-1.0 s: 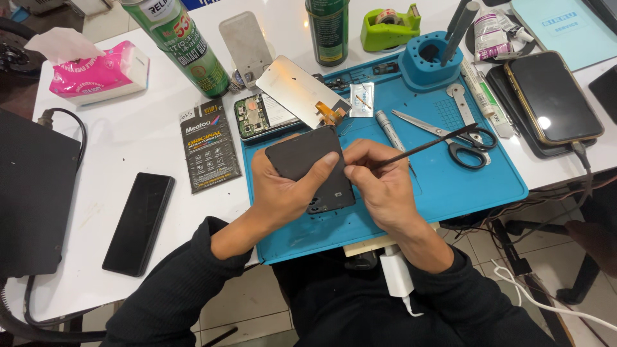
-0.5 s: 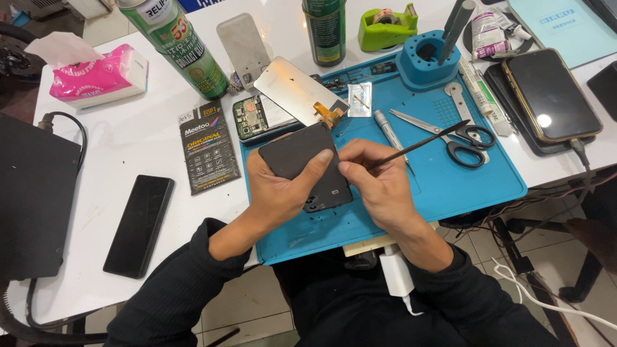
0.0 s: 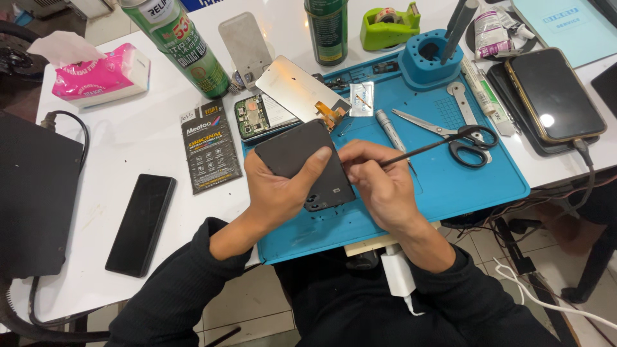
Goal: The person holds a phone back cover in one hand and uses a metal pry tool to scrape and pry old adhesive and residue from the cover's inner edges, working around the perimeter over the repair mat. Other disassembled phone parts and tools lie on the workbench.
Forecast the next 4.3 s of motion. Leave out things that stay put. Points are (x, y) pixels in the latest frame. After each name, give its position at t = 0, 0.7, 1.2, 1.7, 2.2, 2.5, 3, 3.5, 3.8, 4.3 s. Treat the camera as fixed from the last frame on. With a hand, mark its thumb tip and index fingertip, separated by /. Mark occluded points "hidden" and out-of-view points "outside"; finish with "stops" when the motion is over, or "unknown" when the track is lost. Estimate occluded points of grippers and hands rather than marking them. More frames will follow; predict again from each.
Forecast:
left hand: (323, 153)/(324, 148) (324, 151)/(325, 144) (324, 151)/(325, 145) (324, 151)/(325, 147) (324, 148)/(325, 144) (325, 148)/(324, 141) (325, 148)/(325, 139) (326, 149)/(327, 143) (325, 148)/(326, 141) (318, 143)/(319, 136)
right hand: (355, 170)/(338, 162) (341, 163)/(339, 166) (348, 170)/(338, 169) (345, 168)/(337, 167) (347, 169)/(338, 164) (343, 166)/(339, 162) (345, 165)/(340, 163) (344, 163)/(339, 163) (345, 168)/(337, 162) (341, 163)/(335, 161)

